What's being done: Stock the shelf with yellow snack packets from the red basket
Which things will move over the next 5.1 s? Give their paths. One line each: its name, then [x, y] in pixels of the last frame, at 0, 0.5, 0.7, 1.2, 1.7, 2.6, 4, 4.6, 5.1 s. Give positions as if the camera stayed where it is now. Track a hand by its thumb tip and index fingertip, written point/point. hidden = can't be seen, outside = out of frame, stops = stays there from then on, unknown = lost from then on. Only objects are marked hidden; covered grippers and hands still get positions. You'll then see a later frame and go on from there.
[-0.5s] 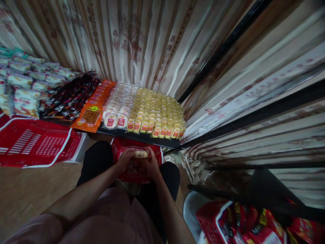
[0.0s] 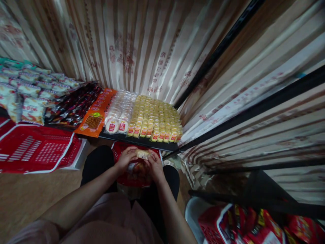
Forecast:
yellow snack packet with red label: [143, 155] [141, 153] [140, 153] [144, 152] [148, 140] [150, 134] [149, 135] hidden hidden
left hand: [138, 152]/[137, 149] [137, 152]/[136, 151] [137, 154]/[136, 152] [141, 155]/[140, 149] [145, 146]/[144, 142] [147, 139]/[146, 137] [145, 142]/[148, 142] [117, 138]/[121, 132] [123, 126]/[125, 118]
right hand: [148, 155]/[149, 151] [146, 156]/[147, 153] [147, 154]/[148, 153] [149, 151]/[151, 145] [149, 145]/[152, 142] [154, 142]/[152, 136] [156, 147]/[154, 141] [132, 119]/[135, 113] [123, 108]/[126, 105]

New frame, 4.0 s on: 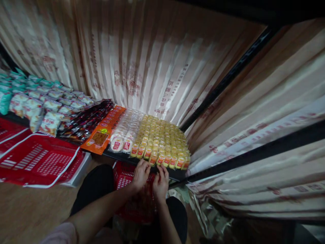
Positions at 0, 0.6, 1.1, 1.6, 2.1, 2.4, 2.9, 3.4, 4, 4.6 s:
left hand: [147, 167]/[151, 167] [119, 158]/[124, 152] [127, 146]/[130, 138] [131, 142]/[135, 137] stops
right hand: [159, 174]/[157, 166] [137, 141]/[140, 134] [129, 128]/[132, 124] [130, 121]/[134, 117] [130, 117]/[133, 114] stops

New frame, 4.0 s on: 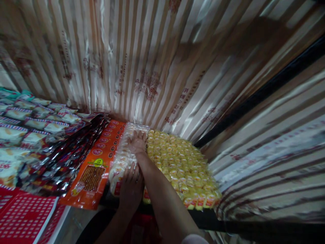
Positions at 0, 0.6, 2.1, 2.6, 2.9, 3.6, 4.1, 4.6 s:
left hand: [142, 180]/[143, 170] [143, 180]/[143, 169] [139, 180]/[142, 170] [140, 180]/[142, 170] [139, 180]/[142, 169] [173, 213]/[181, 204] [204, 214]/[208, 204] [214, 226]/[220, 214]
right hand: [129, 139]/[135, 131] [128, 139]/[136, 132] [127, 139]/[133, 131] [127, 138]/[133, 131] [130, 135]/[135, 129] [208, 159]/[206, 157] [225, 178]/[219, 174] unknown

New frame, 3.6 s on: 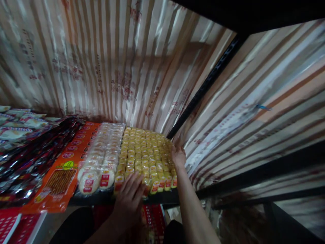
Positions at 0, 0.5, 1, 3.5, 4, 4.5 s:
left hand: [137, 193]/[145, 184] [167, 190]/[171, 182] [178, 199]/[183, 189] [179, 194]/[183, 182] [179, 193]/[183, 181] [178, 191]/[183, 179]
right hand: [173, 146]/[174, 144] [185, 159]/[183, 157] unknown

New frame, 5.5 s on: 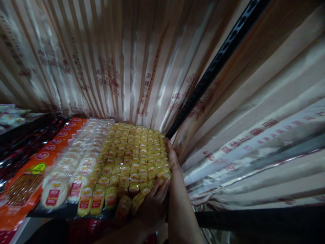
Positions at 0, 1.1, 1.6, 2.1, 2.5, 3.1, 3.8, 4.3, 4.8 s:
yellow snack packet with red label: [123, 207] [123, 207] [123, 207] [123, 207] [123, 207] [123, 207] [123, 207] [121, 204] [124, 199]
left hand: [172, 209]/[178, 190] [170, 205]/[180, 191] [166, 204]/[179, 192] [168, 205]/[177, 190] [168, 208]/[174, 191] [167, 209]/[173, 195] [165, 208]/[173, 193] outside/[132, 226] [120, 223]/[117, 202]

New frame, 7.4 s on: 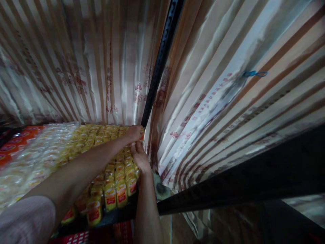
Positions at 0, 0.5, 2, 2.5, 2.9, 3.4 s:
left hand: [142, 134]/[143, 130] [141, 133]/[142, 129] [140, 139]/[142, 137] [141, 141]/[142, 139] unknown

